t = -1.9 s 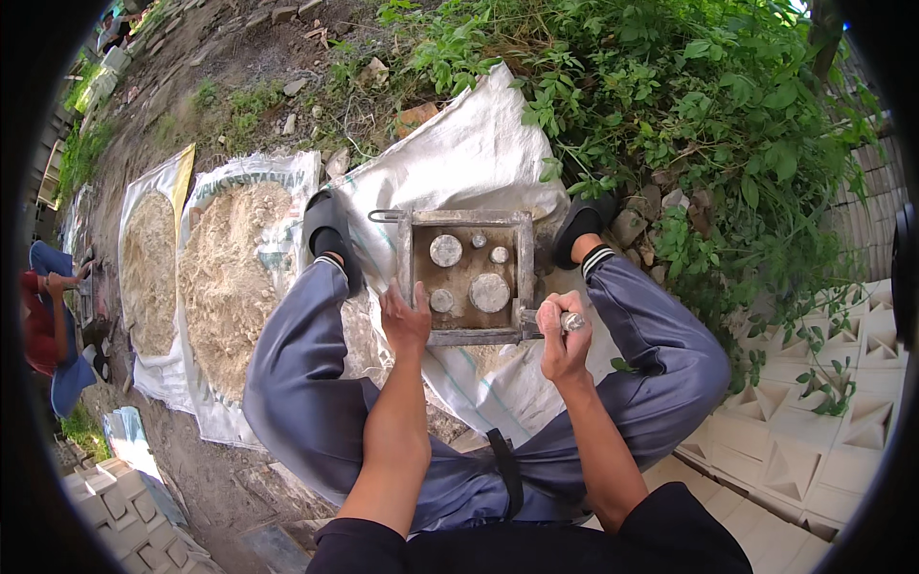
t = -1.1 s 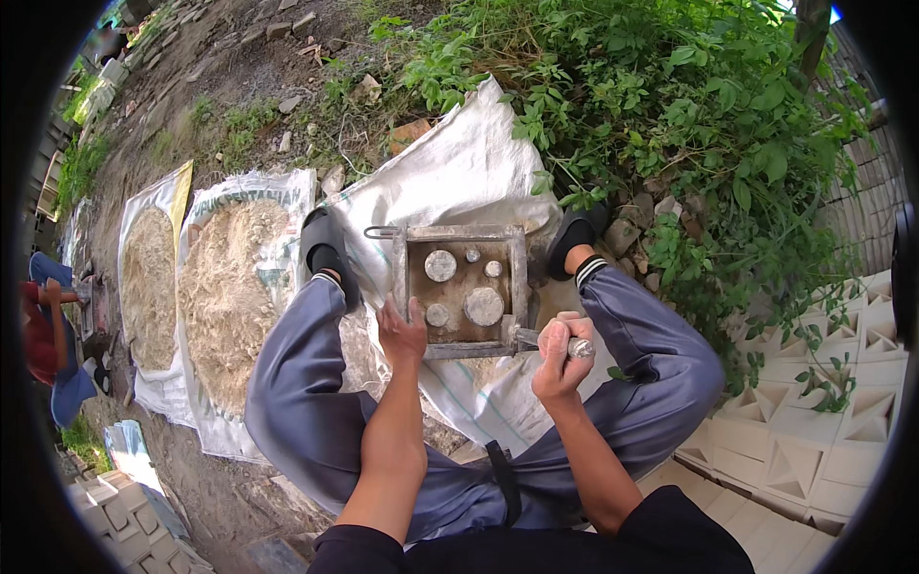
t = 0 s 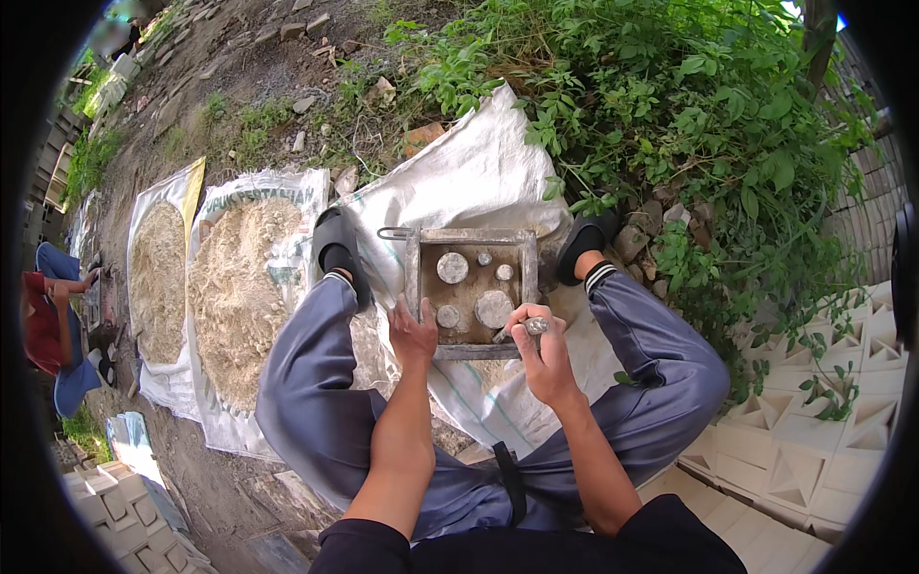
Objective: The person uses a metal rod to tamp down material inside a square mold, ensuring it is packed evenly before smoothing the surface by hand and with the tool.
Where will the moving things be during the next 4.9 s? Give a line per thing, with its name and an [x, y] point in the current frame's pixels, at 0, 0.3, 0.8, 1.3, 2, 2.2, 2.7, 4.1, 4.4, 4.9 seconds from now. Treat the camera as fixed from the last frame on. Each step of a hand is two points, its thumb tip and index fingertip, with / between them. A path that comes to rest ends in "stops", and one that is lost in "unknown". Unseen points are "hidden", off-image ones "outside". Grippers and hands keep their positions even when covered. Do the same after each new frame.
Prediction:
metal tamping rod: [521, 330] [530, 342] [509, 339] [472, 339] [463, 353] [463, 349] [527, 354] [548, 353] [536, 354] [506, 341]
left hand: [425, 303]/[400, 299] [421, 303]/[402, 298] [401, 297]/[405, 299] [405, 297]/[412, 303] [402, 295]/[411, 300] [402, 293]/[410, 301] [403, 293]/[408, 299] [401, 296]/[403, 298] [400, 295]/[403, 298] [408, 295]/[411, 300]
right hand: [532, 318]/[533, 318] [526, 335]/[528, 333] [506, 333]/[509, 331] [468, 335]/[473, 335] [449, 347]/[456, 343] [455, 350]/[462, 346] [523, 347]/[520, 349] [538, 347]/[543, 346] [526, 348]/[530, 348] [508, 342]/[514, 340]

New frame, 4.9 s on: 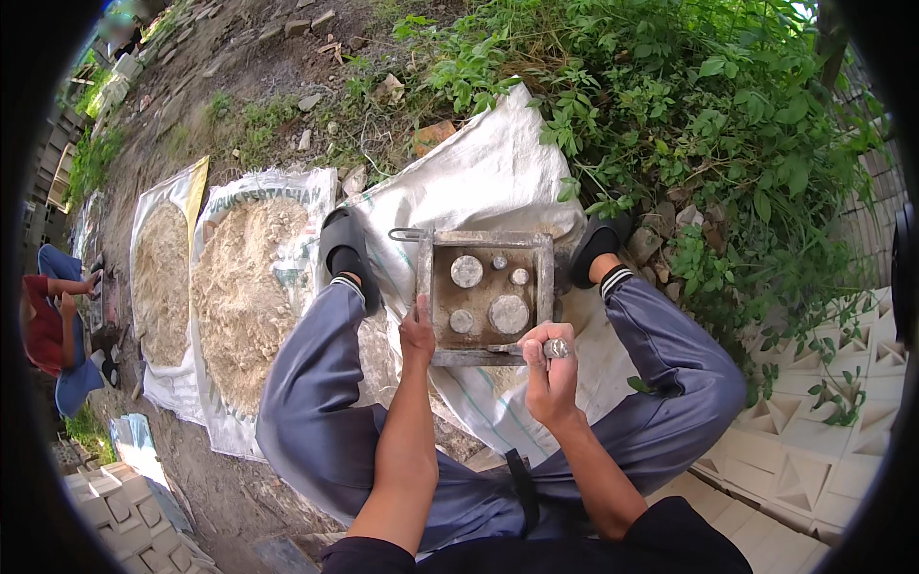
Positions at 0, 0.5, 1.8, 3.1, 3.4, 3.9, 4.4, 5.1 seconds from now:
metal tamping rod: [530, 349] [501, 352] [498, 363] [546, 347] [550, 345] [535, 363] [530, 365] [505, 356]
left hand: [424, 296]/[426, 300] [425, 293]/[428, 298] [419, 294]/[425, 295] [421, 293]/[423, 300] [431, 299]/[414, 280] [435, 300]/[420, 278] [430, 295]/[429, 295] [431, 292]/[431, 294]
right hand: [531, 350]/[538, 347] [501, 354]/[507, 353] [482, 356]/[488, 356] [547, 353]/[555, 352] [551, 349]/[558, 350] [524, 367]/[533, 365] [513, 361]/[519, 361] [496, 354]/[501, 354]

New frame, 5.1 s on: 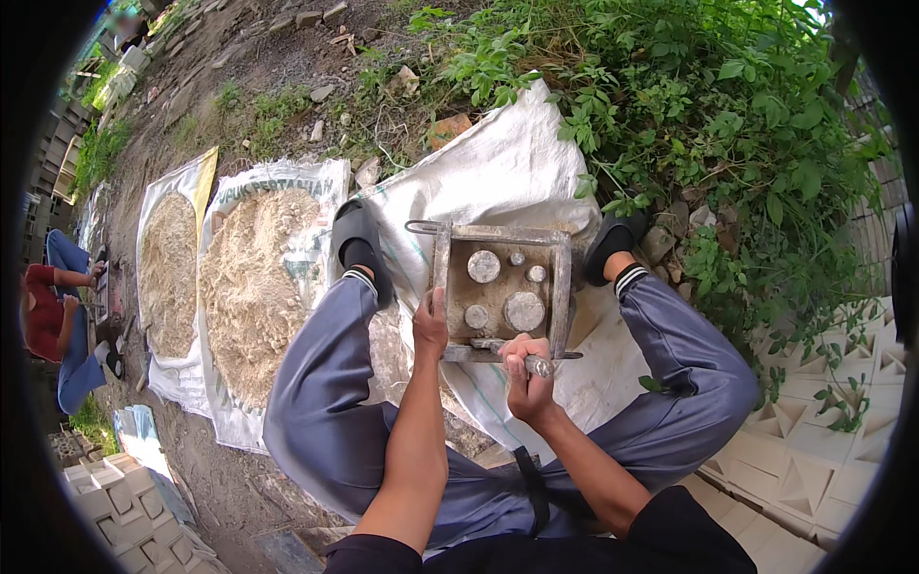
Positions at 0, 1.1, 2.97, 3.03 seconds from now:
metal tamping rod: [517, 356] [496, 362] [563, 357] [570, 363]
right hand: [508, 354]/[513, 354] [485, 358]/[492, 359] [560, 350]/[564, 353] [566, 362]/[570, 365]

